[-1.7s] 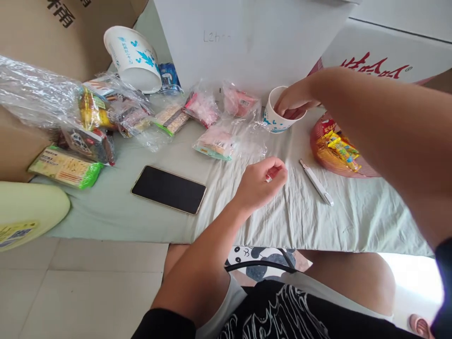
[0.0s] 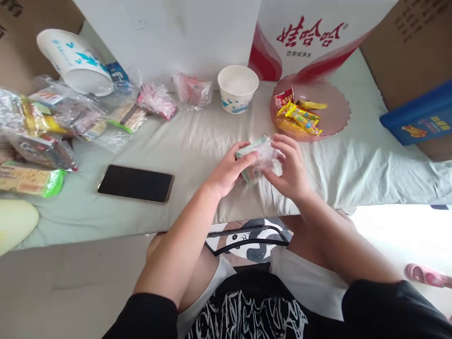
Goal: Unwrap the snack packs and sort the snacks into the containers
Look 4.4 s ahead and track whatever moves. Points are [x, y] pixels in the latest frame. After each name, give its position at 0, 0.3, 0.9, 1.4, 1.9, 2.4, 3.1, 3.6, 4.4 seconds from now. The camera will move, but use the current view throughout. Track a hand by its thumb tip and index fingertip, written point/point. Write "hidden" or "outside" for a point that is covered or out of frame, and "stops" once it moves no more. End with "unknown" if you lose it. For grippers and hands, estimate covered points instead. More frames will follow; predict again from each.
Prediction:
green and pale pink snack packets: [254, 158] [256, 155] [259, 157] [253, 161] [251, 155] [235, 143] [231, 140] [244, 153] [258, 163]
clear plastic wrap: [260, 159] [257, 159] [259, 161] [254, 163] [249, 157] [232, 145] [227, 142] [240, 154] [245, 162]
white utility knife: [276, 147] [276, 147] [276, 147] [276, 147] [276, 147] [281, 142] [254, 159] [278, 150] hidden
left hand: [258, 149]/[247, 145] [251, 140]/[246, 141] [260, 140]/[243, 154] [256, 162]/[244, 161] [252, 157]/[238, 157] [242, 145]/[223, 136] [230, 136]/[214, 137] [244, 149]/[229, 145] [234, 165]/[232, 152]
right hand: [264, 168]/[267, 148] [268, 172]/[268, 163] [268, 176]/[263, 178] [262, 171]/[261, 165] [267, 163]/[271, 147] [278, 155]/[272, 154] [259, 169]/[260, 178] [280, 161]/[275, 146] [284, 171]/[278, 169]

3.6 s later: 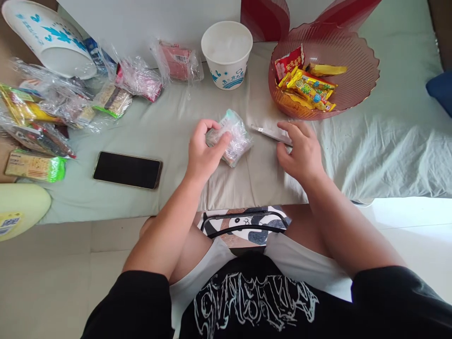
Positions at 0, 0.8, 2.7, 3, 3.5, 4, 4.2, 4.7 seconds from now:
green and pale pink snack packets: [232, 137] [247, 150] hidden [356, 63] stops
clear plastic wrap: [229, 139] [233, 148] [213, 163] [209, 180] [242, 180] [249, 156] [246, 154] [243, 159]
left hand: [231, 134]/[215, 129] [221, 151]/[219, 138] [172, 110]/[170, 126] [198, 143]/[192, 151] [215, 146]/[205, 131] [205, 125]/[202, 118] [211, 137]/[197, 113] [196, 129]/[191, 129]
right hand: [276, 146]/[271, 129] [275, 160]/[269, 156] unknown

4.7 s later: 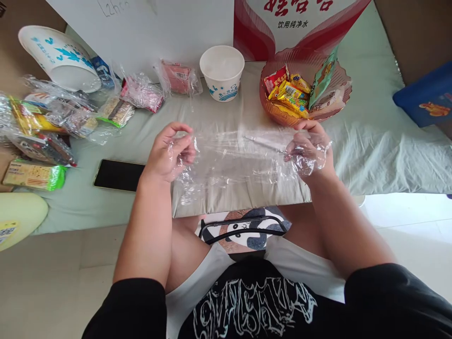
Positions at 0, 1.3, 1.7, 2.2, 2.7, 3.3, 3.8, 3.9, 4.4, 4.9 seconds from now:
clear plastic wrap: [240, 162] [243, 183] [241, 180] [236, 165] [245, 159] [240, 159] [249, 153] [250, 155] [257, 122] hidden
left hand: [197, 136]/[192, 136] [230, 166]/[242, 142] [234, 150]/[230, 152] [215, 149]/[223, 144] [236, 161]/[235, 152] [227, 156]/[224, 155] unknown
right hand: [291, 131]/[296, 133] [250, 159]/[256, 160] [262, 155]/[263, 149] [252, 161]/[258, 139] [252, 161]/[260, 159] [257, 155]/[262, 154] [250, 164]/[257, 164] [251, 161]/[261, 153] [252, 125]/[268, 127] [207, 76]/[213, 74]

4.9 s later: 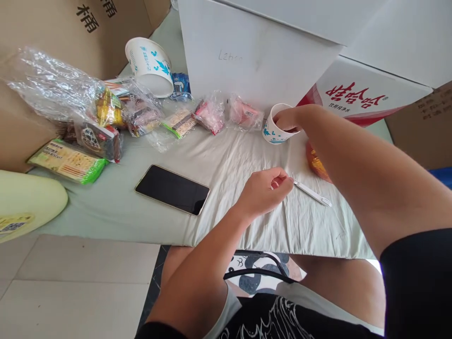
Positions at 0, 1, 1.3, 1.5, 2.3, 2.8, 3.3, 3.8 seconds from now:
white utility knife: [311, 193] [311, 193] [311, 193] [311, 193] [311, 193] [311, 193] [305, 187] [291, 189]
salmon-pink snack packets: [246, 114] [264, 143] [297, 199] [289, 196] [300, 204] [296, 203] [283, 178] [289, 184]
clear plastic wrap: [244, 114] [252, 131] [299, 178] [287, 186] [300, 199] [294, 200] [281, 176] [288, 182]
left hand: [294, 180]/[288, 190] [263, 157]/[258, 173] [293, 186]/[281, 160] [284, 175]/[279, 164] [306, 197]/[297, 197] [296, 201]/[297, 199] [285, 182]/[273, 160] [286, 188]/[281, 167]
right hand: [266, 118]/[274, 119] [264, 160]/[264, 138] [295, 210]/[299, 184] [329, 218]/[299, 186] [295, 208]/[295, 206] [295, 200]/[297, 201] [309, 193]/[311, 186] [306, 201]/[294, 201]

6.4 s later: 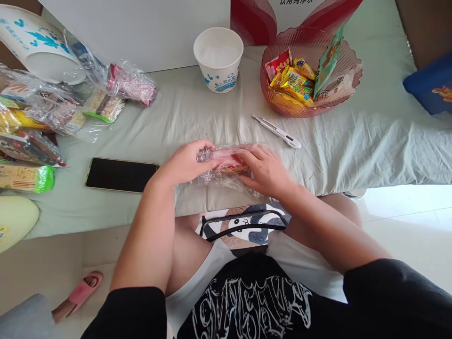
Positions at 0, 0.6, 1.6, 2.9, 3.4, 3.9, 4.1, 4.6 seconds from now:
salmon-pink snack packets: [230, 162] [243, 159] [386, 55] [315, 93] stops
clear plastic wrap: [222, 168] [221, 162] [252, 164] [266, 152] [278, 153] [256, 143] [261, 149] [269, 153]
left hand: [220, 163]/[214, 155] [215, 160]/[214, 138] [226, 139]/[221, 138] [229, 129]/[216, 118] [238, 143]/[230, 136] [215, 115]/[210, 119] [218, 119]/[211, 124] [196, 112]/[197, 130]
right hand: [240, 173]/[232, 156] [250, 169]/[235, 149] [340, 78]/[355, 51] [296, 131]/[297, 135] [329, 107]/[328, 118] [301, 126]/[305, 124] [314, 117]/[307, 125] [366, 105]/[332, 130]

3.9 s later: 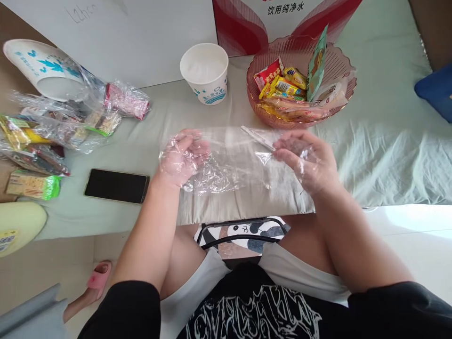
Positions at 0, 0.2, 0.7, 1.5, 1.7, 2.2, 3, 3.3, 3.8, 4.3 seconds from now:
clear plastic wrap: [237, 162] [243, 167] [247, 173] [231, 183] [236, 162] [235, 185] [238, 158] [237, 170] [241, 144] [234, 167]
left hand: [196, 134]/[194, 136] [200, 137]/[197, 140] [177, 131]/[180, 147] [178, 127]/[208, 127] [224, 169]/[233, 150] [211, 152]/[210, 158] [225, 162]/[220, 157] [205, 151]/[207, 162] [220, 151]/[213, 146] [232, 155]/[235, 155]
right hand: [280, 148]/[288, 142] [293, 138]/[291, 143] [344, 130]/[315, 151] [238, 183]/[246, 182] [246, 160]/[253, 161] [268, 151]/[270, 159] [247, 162]/[253, 158] [263, 144]/[257, 165] [253, 154]/[261, 156] [238, 167]/[250, 159]

